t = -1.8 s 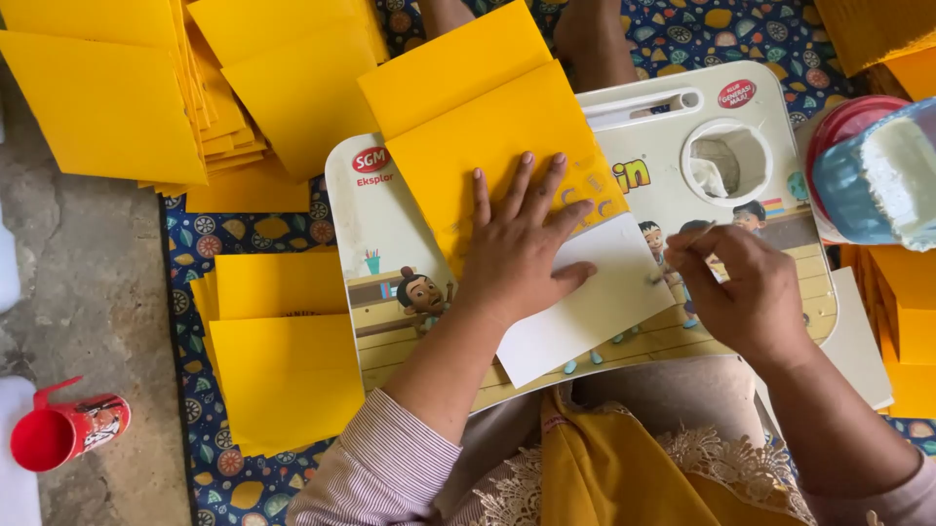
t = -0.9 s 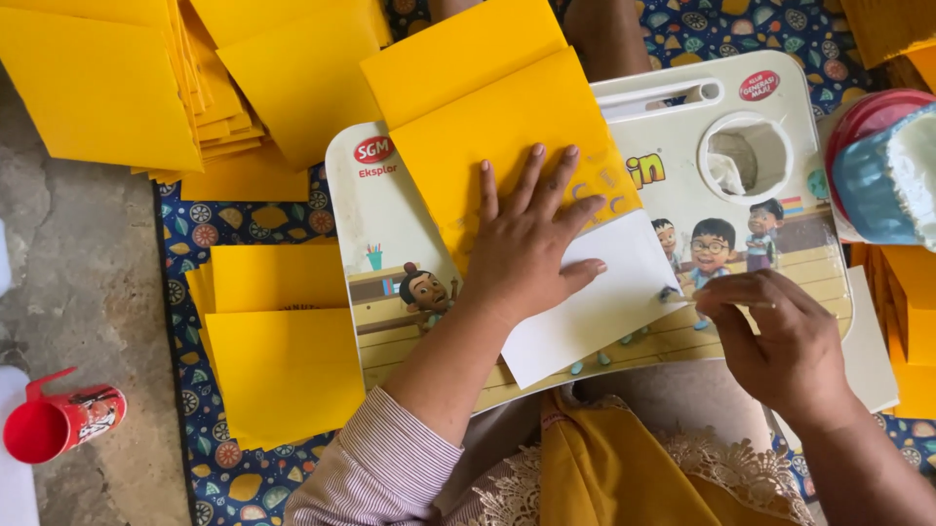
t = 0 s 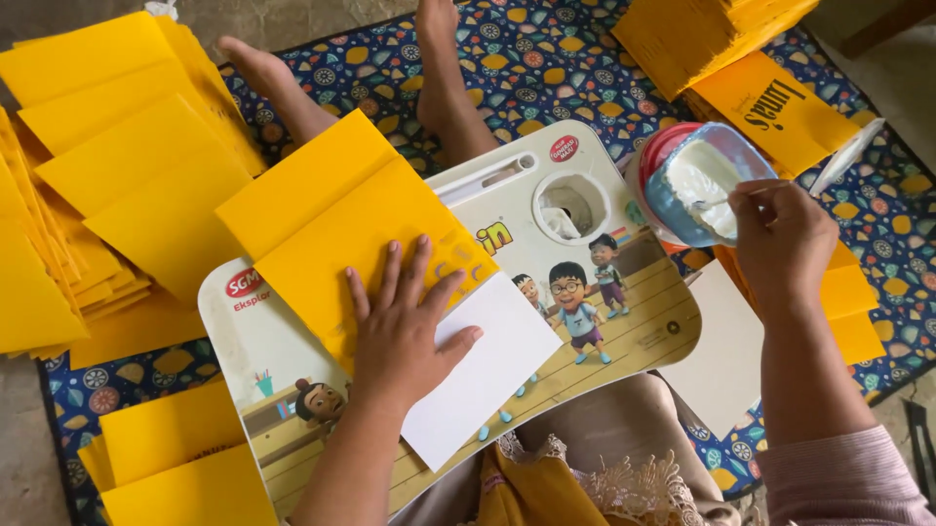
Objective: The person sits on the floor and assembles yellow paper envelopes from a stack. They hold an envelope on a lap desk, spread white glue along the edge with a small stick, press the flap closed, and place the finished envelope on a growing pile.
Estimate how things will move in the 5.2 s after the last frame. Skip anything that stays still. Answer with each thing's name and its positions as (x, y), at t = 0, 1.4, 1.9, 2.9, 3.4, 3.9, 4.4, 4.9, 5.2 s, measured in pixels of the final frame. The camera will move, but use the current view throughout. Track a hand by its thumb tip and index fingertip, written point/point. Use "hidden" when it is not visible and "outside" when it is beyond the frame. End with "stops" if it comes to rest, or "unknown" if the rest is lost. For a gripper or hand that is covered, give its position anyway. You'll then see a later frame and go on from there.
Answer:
thin glue applicator stick: (739, 200) (542, 366) (484, 422) (466, 439) (524, 373) stops
right hand: (741, 198)/(747, 196) (547, 375)/(544, 370) (482, 433)/(476, 427) (464, 450)/(461, 444) (533, 376)/(544, 382) (534, 369)/(533, 367) (526, 377)/(524, 371) (523, 378)/(525, 374) (531, 374)/(530, 375)

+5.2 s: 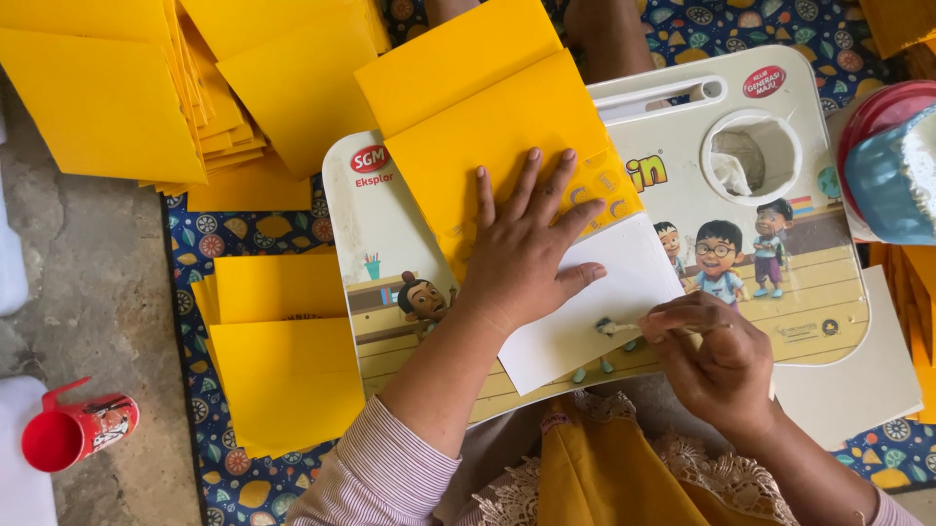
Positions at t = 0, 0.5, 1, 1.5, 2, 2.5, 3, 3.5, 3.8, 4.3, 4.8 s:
thin glue applicator stick: (654, 326) (654, 336) (514, 330) (519, 385) (533, 376) (491, 310) (555, 405) (563, 410) (608, 368) (693, 319) (703, 316)
left hand: (604, 268)/(598, 200) (603, 268)/(598, 200) (563, 205)/(570, 158) (560, 209)/(568, 159) (553, 217)/(564, 165) (555, 203)/(563, 153) (558, 223)/(564, 172) (583, 244)/(571, 183) (583, 243)/(573, 181) (587, 245)/(579, 184) (588, 251)/(578, 191)
right hand: (657, 330)/(663, 331) (662, 348)/(719, 375) (509, 328)/(498, 325) (528, 387)/(502, 394) (535, 388)/(526, 384) (485, 306)/(476, 310) (553, 420)/(543, 407) (563, 417)/(558, 411) (614, 380)/(619, 375) (703, 318)/(735, 350) (707, 312)/(725, 343)

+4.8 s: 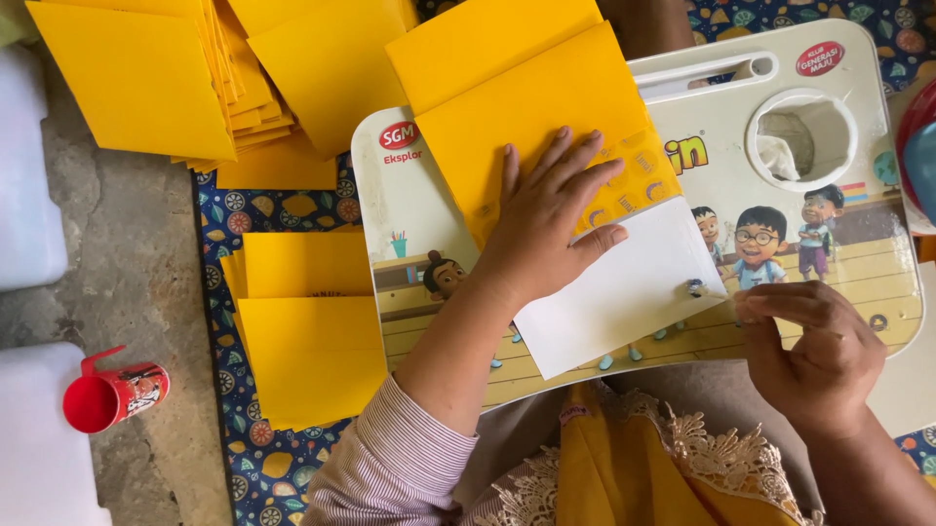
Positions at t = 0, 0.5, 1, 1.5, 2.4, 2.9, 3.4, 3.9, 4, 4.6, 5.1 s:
thin glue applicator stick: (746, 301) (744, 301) (827, 263) outside outside outside outside outside outside outside outside
right hand: (751, 297)/(770, 330) (750, 298)/(765, 296) (828, 268)/(858, 270) outside outside outside outside outside outside outside outside

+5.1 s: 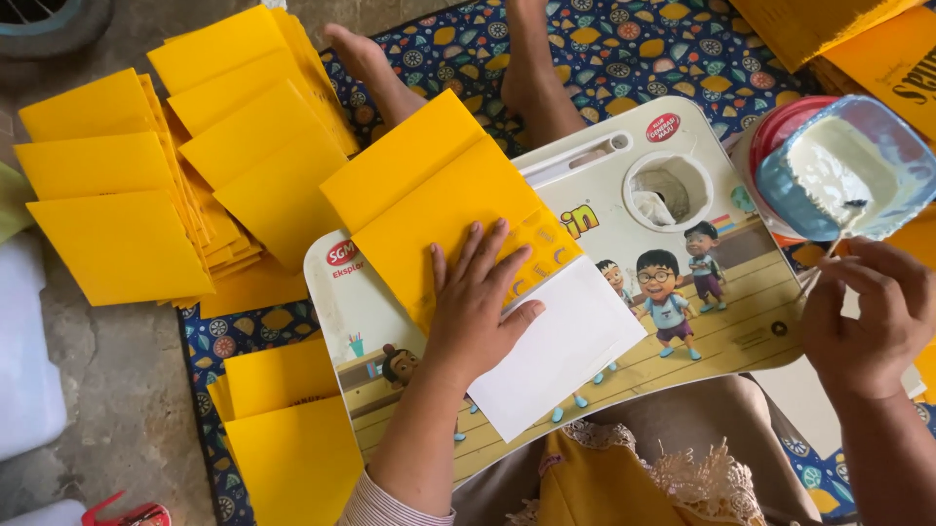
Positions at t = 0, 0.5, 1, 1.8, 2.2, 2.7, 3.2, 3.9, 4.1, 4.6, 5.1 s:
yellow paper envelope with white inner flap: (480, 263) (481, 261) (476, 262) (480, 264) (481, 266) (480, 268) (476, 275) (481, 256) (466, 243) (455, 241) (455, 240)
thin glue applicator stick: (828, 253) (832, 255) (825, 284) stops
left hand: (538, 301)/(526, 252) (541, 301)/(529, 251) (537, 301)/(523, 253) (513, 281)/(517, 252) (508, 287)/(512, 256) (509, 288)/(512, 256) (505, 289)/(519, 256) (505, 273)/(508, 244) (461, 254)/(476, 221) (348, 259)/(435, 213) (453, 274)/(446, 234)
right hand: (844, 268)/(837, 270) (855, 280)/(838, 278) (653, 350)/(653, 340) (623, 341)/(627, 302) (572, 451)/(561, 403) (603, 380)/(609, 330) (597, 350)/(593, 306) (656, 241)/(618, 236) (667, 229)/(625, 222) (529, 372)/(513, 301) (517, 350)/(501, 275)

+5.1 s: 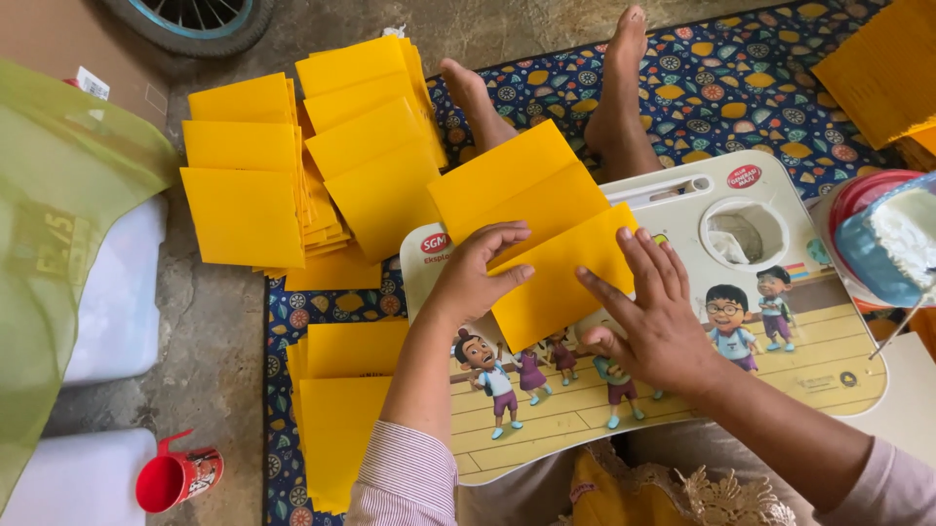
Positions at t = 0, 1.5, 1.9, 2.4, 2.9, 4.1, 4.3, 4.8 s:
left hand: (531, 269)/(527, 234) (522, 266)/(520, 254) (521, 264)/(518, 254) (524, 270)/(544, 247) (579, 287)/(557, 258) (569, 287)/(559, 242) (565, 286)/(558, 240) (538, 258)/(522, 212)
right hand: (585, 341)/(578, 272) (625, 272)/(661, 209) (609, 277)/(651, 212) (605, 276)/(640, 213) (636, 257)/(648, 215) (568, 305)/(586, 226) (562, 281)/(580, 210) (546, 298)/(563, 230)

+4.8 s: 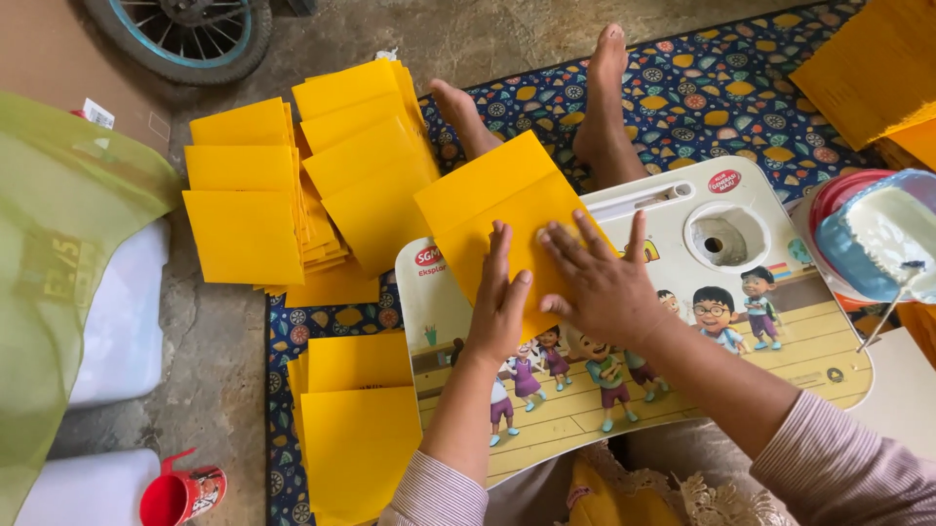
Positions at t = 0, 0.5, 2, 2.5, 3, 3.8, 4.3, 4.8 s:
yellow paper envelope with white inner flap: (519, 238) (521, 240) (486, 246) stops
crumpled white wipe: hidden hidden (562, 238) (431, 351) (391, 379) (425, 356) (391, 378) (369, 439)
red plastic mug: (181, 495) (181, 495) (181, 495) (181, 495) (181, 495) (181, 495) outside (315, 490)
left hand: (525, 268)/(508, 224) (493, 270)/(485, 225) (417, 259)/(434, 226) (302, 413)/(322, 362) (268, 504)/(257, 484) (188, 465)/(201, 462) (216, 518)/(219, 511) outside
right hand: (535, 307)/(549, 240) (512, 337)/(516, 271) (562, 249)/(572, 236) (439, 342)/(432, 335) (395, 372)/(383, 357) (427, 348)/(418, 334) (391, 374)/(389, 361) (390, 443)/(360, 439)

